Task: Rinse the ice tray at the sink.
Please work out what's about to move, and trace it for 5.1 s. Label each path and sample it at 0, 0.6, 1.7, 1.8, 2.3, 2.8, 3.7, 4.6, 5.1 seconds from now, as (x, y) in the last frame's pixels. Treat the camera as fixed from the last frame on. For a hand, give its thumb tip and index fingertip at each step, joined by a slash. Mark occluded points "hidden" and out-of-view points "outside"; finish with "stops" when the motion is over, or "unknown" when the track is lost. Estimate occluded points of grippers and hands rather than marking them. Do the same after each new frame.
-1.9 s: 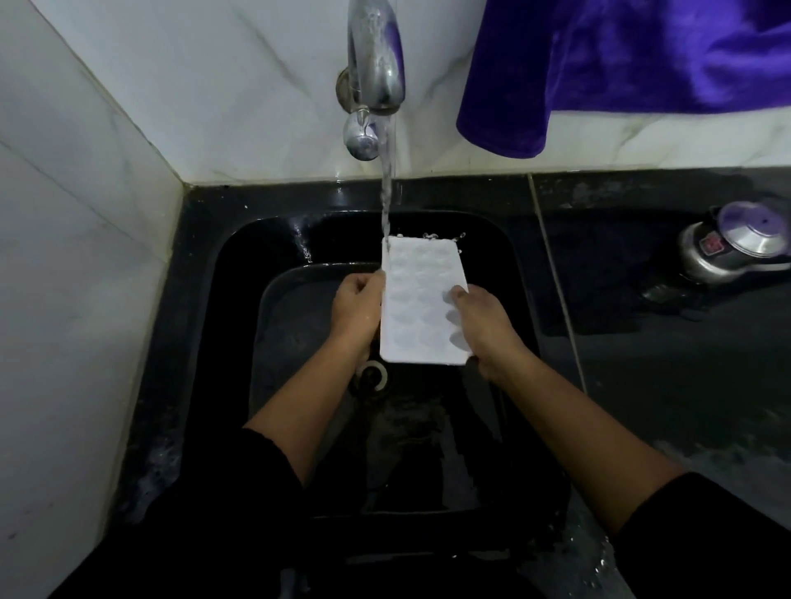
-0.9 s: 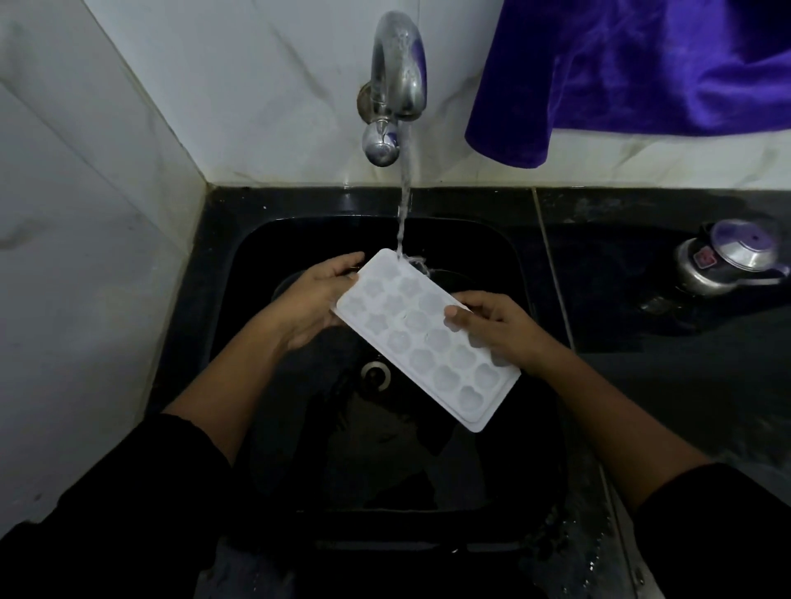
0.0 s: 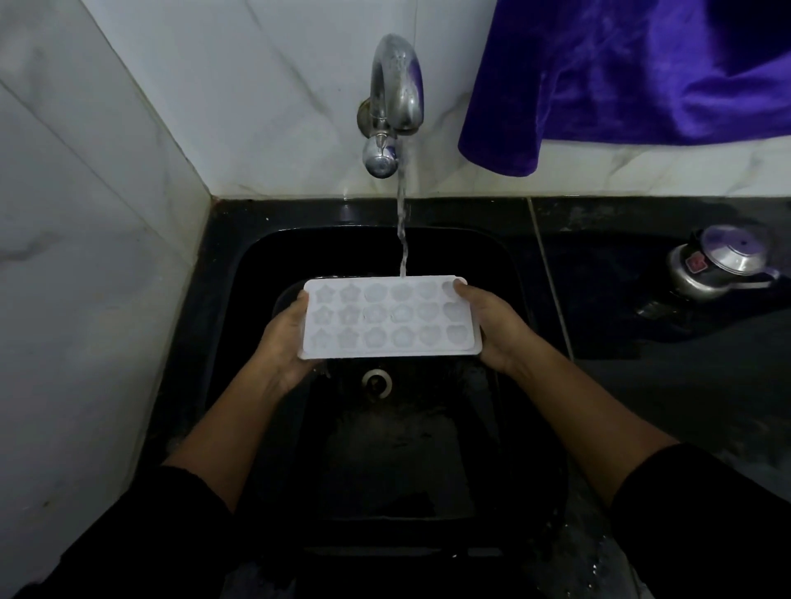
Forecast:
white plastic ice tray: (391, 317) (387, 288) (479, 275) (471, 263) (459, 268) (461, 282) (409, 307) (357, 303) (367, 313)
left hand: (309, 291)/(335, 296) (381, 254)/(394, 264) (380, 251)/(419, 248) (377, 243)/(421, 244) (363, 247)/(409, 248) (366, 258)/(410, 253) (337, 279)/(374, 268) (291, 274)/(329, 260) (299, 280)/(340, 275)
right hand: (452, 284)/(433, 293) (410, 245)/(407, 247) (405, 287)/(403, 235) (395, 313)/(388, 257) (389, 318)/(380, 262) (385, 301)/(390, 251) (394, 289)/(415, 261) (343, 305)/(370, 271) (391, 276)/(422, 262)

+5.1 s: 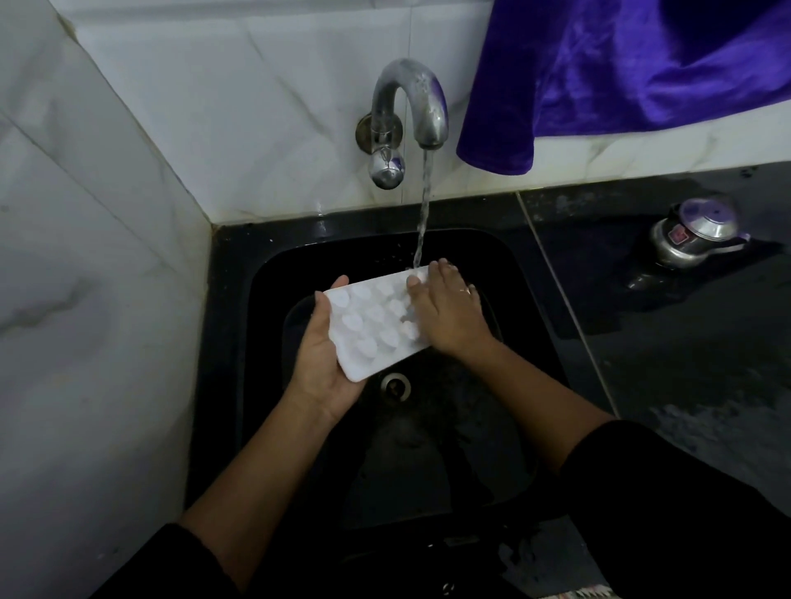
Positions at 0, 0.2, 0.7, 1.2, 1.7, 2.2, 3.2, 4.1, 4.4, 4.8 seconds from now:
white plastic ice tray: (393, 319) (383, 312) (387, 315) (385, 309) (366, 305) (365, 301) (418, 282) (428, 281) (433, 288) (446, 295)
left hand: (326, 296)/(360, 286) (319, 292)/(363, 276) (318, 296)/(355, 276) (315, 293)/(349, 275) (296, 295)/(324, 281) (296, 295)/(321, 280) (361, 258)/(391, 253) (376, 254)/(423, 269) (380, 263)/(428, 273) (365, 262)/(410, 266)
right hand: (410, 281)/(433, 264) (382, 307)/(400, 276) (409, 281)/(438, 262) (387, 318)/(412, 285) (391, 298)/(417, 271) (389, 305)/(417, 280) (418, 291)/(440, 273) (403, 297)/(420, 275) (397, 310)/(405, 282) (394, 321)/(396, 280)

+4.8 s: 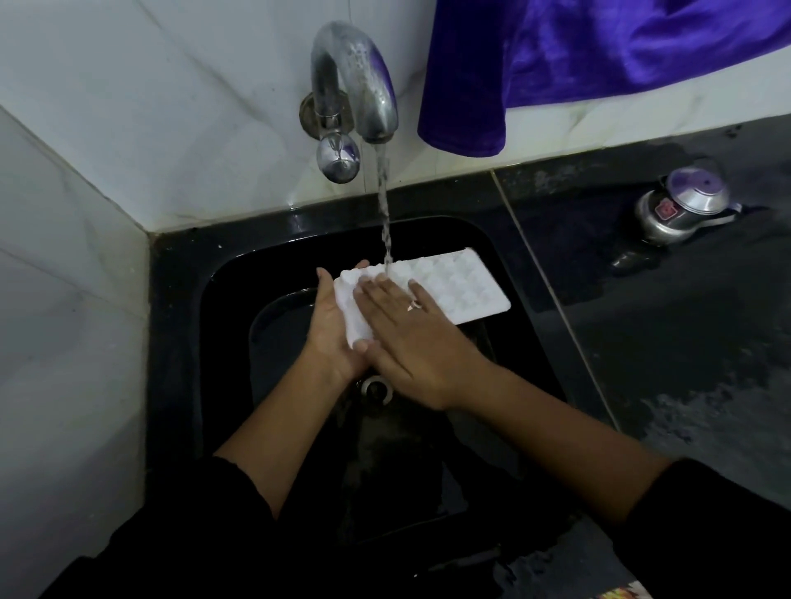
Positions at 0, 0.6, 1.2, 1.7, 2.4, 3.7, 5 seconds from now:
white plastic ice tray: (420, 296) (452, 271) (424, 272) (384, 304) (406, 310) (366, 290) (336, 341)
left hand: (326, 267)/(378, 266) (344, 243)/(399, 240) (329, 255)/(368, 243) (305, 281)/(342, 263) (347, 274)/(378, 272) (304, 272)/(340, 255) (229, 347)/(271, 319)
right hand: (361, 339)/(362, 287) (373, 347)/(372, 280) (380, 269)/(414, 223) (340, 291)/(369, 255) (393, 260)/(420, 246) (350, 303)/(379, 280) (409, 286)/(396, 289)

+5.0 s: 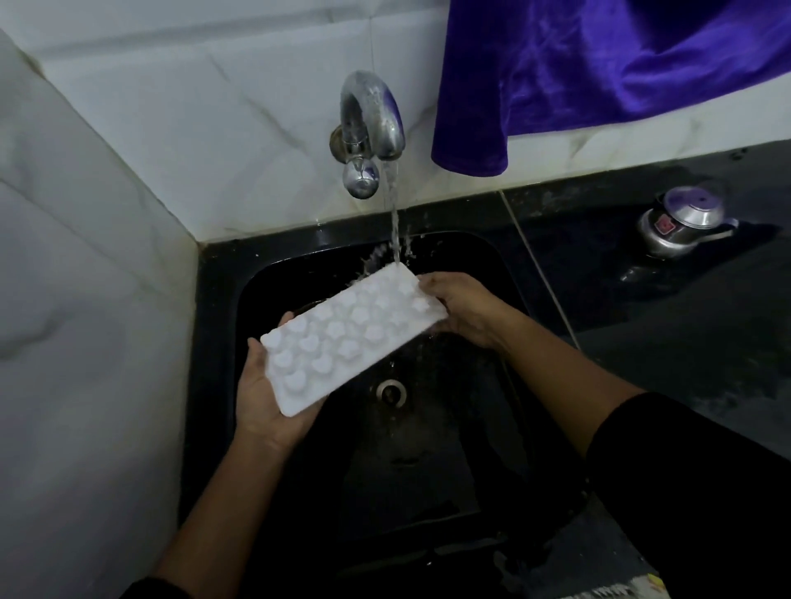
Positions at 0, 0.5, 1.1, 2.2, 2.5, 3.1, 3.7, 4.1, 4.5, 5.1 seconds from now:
white plastic ice tray: (353, 336) (348, 343) (369, 343) (379, 309) (388, 309) (440, 260) (434, 340) (361, 301) (381, 277) (400, 274)
left hand: (262, 335)/(299, 313) (257, 356)/(287, 331) (264, 348)/(311, 329) (368, 320)/(352, 300) (376, 320)/(360, 296) (394, 311)/(404, 298) (360, 276)/(387, 285) (251, 285)/(291, 264) (307, 319)/(308, 299) (317, 301)/(312, 275)
right hand: (420, 289)/(409, 293) (406, 278)/(404, 294) (407, 258)/(400, 285) (398, 270)/(409, 291) (400, 244)/(397, 269) (465, 220)/(450, 240) (436, 286)/(431, 306) (433, 285)/(412, 302) (462, 247)/(445, 248) (477, 280)/(461, 258)

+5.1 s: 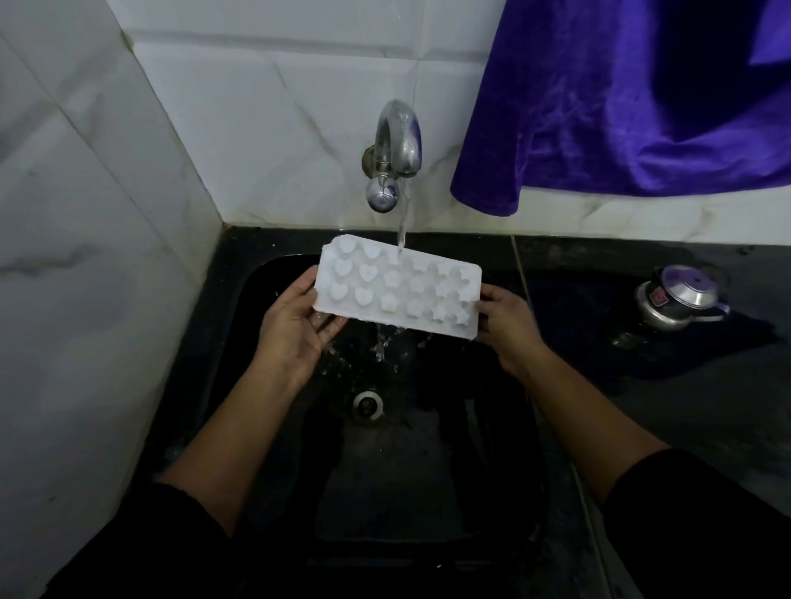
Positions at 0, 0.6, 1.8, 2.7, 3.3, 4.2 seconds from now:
white plastic ice tray: (398, 287) (360, 303) (406, 272) (337, 295) (421, 273) (329, 329)
left hand: (316, 294)/(318, 269) (272, 314)/(298, 326) (344, 312)/(346, 293) (255, 301)/(255, 273) (356, 310)/(352, 288) (242, 326)/(261, 314)
right hand: (469, 309)/(459, 286) (427, 281)/(434, 286) (471, 249)/(461, 241) (420, 310)/(410, 300) (492, 264)/(479, 248) (403, 220)/(390, 246)

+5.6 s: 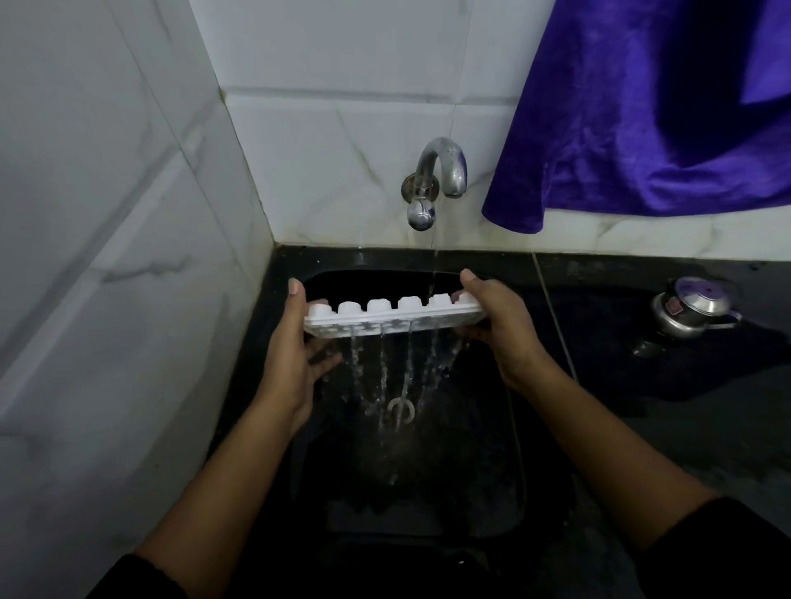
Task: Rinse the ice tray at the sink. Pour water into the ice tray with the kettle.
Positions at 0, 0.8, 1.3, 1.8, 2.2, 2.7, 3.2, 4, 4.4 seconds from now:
white plastic ice tray: (394, 316) (384, 358) (384, 376) (393, 340) (407, 397) (450, 397) (527, 431) (724, 443) (730, 426)
left hand: (301, 279)/(331, 294) (328, 325)/(332, 328) (334, 365)/(339, 363) (334, 346)/(335, 336) (351, 379)/(359, 379) (389, 406)/(385, 400) (449, 424)/(450, 439) (701, 456)/(659, 446) (715, 442)/(661, 422)
right hand: (463, 270)/(457, 299) (435, 322)/(430, 335) (446, 361)/(439, 369) (460, 338)/(454, 334) (460, 358)/(454, 369) (512, 364)/(497, 365) (595, 407)/(589, 416) (786, 427)/(770, 414) (789, 418)/(768, 401)

